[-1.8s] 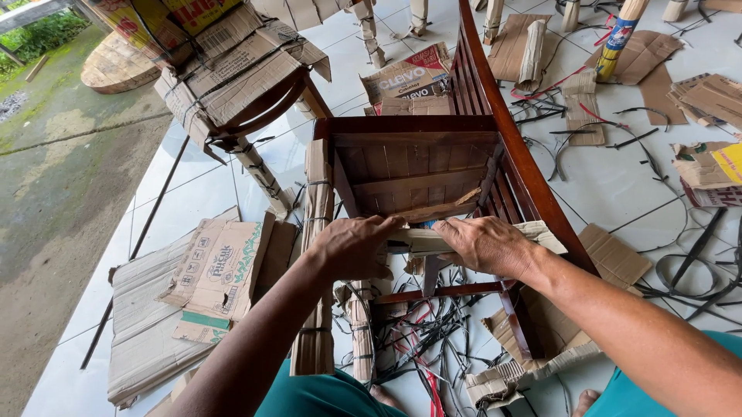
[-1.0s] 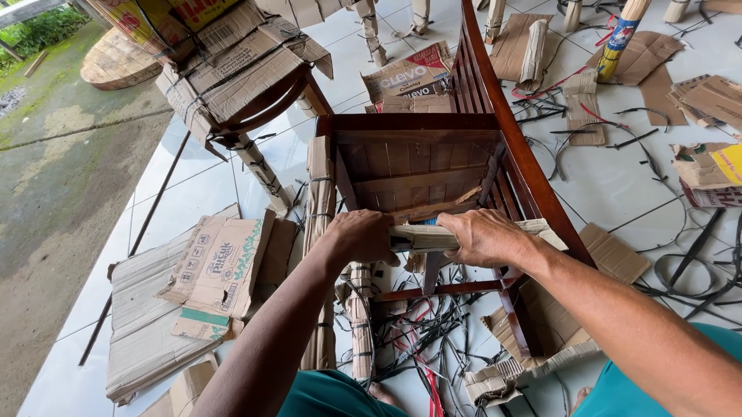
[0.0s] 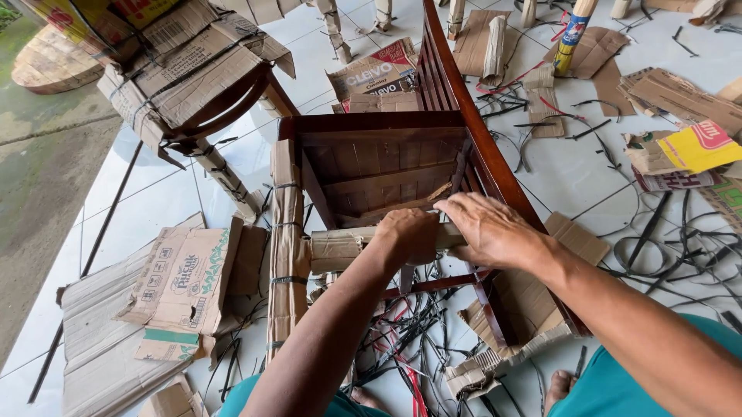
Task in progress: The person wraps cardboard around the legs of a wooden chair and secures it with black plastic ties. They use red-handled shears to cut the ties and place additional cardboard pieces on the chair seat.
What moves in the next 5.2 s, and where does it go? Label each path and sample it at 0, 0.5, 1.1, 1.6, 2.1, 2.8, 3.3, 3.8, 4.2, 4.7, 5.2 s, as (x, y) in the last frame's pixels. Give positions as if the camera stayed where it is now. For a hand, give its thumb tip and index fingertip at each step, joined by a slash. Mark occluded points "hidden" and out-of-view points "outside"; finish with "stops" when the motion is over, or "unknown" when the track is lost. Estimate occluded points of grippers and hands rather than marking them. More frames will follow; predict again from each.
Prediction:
folded beige cardboard strip: (400, 241) (416, 236) (412, 242) (413, 237) (413, 237) (419, 240) (412, 239) (426, 239) (386, 246) (387, 240) (385, 238)
left hand: (425, 247)/(424, 242) (423, 244)/(425, 233) (425, 243)/(428, 222) (378, 258)/(379, 227) (368, 263)/(364, 233) (387, 274)/(372, 249) (385, 272)/(373, 246) (439, 270)/(426, 238) (449, 267)/(441, 242) (443, 256)/(439, 240) (447, 236)/(438, 236)
right hand: (453, 248)/(440, 209) (430, 249)/(441, 249) (440, 251)/(448, 266) (451, 244)/(457, 223) (452, 252)/(468, 234) (454, 248)/(464, 237) (459, 258)/(464, 248) (461, 252)/(465, 248) (462, 254)/(466, 250) (457, 253)/(463, 242) (461, 244)/(459, 231)

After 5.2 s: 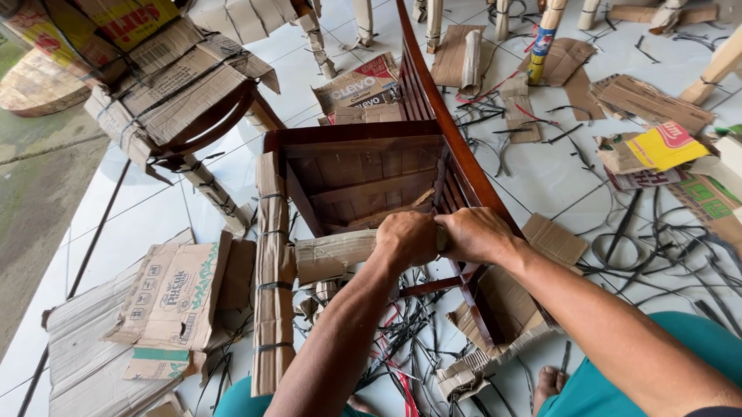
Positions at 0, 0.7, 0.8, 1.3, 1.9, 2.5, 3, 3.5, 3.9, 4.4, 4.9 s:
folded beige cardboard strip: (371, 247) (355, 250) (355, 256) (372, 251) (392, 239) (387, 242) (375, 250) (380, 249) stops
black plastic tie: hidden hidden hidden hidden (643, 284) (620, 279) (646, 248) (701, 217) (683, 163) (463, 257) (451, 282)
left hand: (429, 242)/(421, 242) (448, 261)/(442, 237) (443, 274)/(444, 251) (467, 281)/(450, 237) (471, 252)/(451, 240) (483, 251)/(453, 238) (473, 259)/(452, 244) (484, 257)/(459, 244) (483, 264)/(462, 242) (501, 214)/(466, 249) (475, 212)/(443, 238)
right hand: (443, 249)/(441, 236) (433, 258)/(443, 208) (432, 260)/(433, 209) (545, 181)/(524, 179) (610, 293)/(617, 274) (605, 289)/(610, 292) (652, 260)/(641, 252) outside/(716, 208) (722, 154)/(678, 140) (462, 282)/(454, 262) (449, 331)/(443, 351)

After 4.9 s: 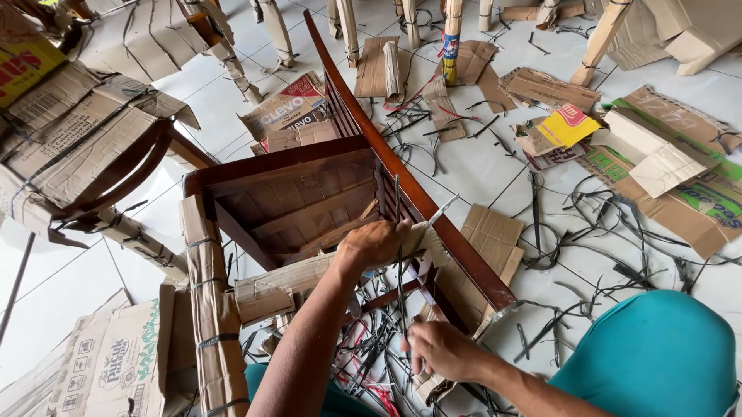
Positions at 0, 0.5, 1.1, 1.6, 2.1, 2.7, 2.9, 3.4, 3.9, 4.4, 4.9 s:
black plastic tie: (401, 290) (404, 245) (406, 264) (408, 257) (404, 249) (420, 239) (421, 231) (409, 208) (400, 212) (399, 224) (415, 229)
left hand: (410, 218)/(386, 248) (414, 224)/(400, 248) (416, 223)/(402, 238) (414, 221)/(399, 240) (402, 224)/(398, 225) (417, 234)/(419, 233) (412, 240)/(414, 235) (411, 216)/(402, 241) (410, 213)/(410, 238) (405, 238)/(406, 228) (405, 237)/(417, 221)
right hand: (409, 337)/(406, 358) (392, 260)/(408, 239) (415, 299)/(403, 302) (406, 261)/(404, 271) (407, 259)/(415, 266) (433, 239)/(421, 254) (439, 207)/(427, 225) (444, 193)/(442, 180) (419, 234)/(421, 240) (415, 246)/(414, 246) (419, 234)/(411, 242)

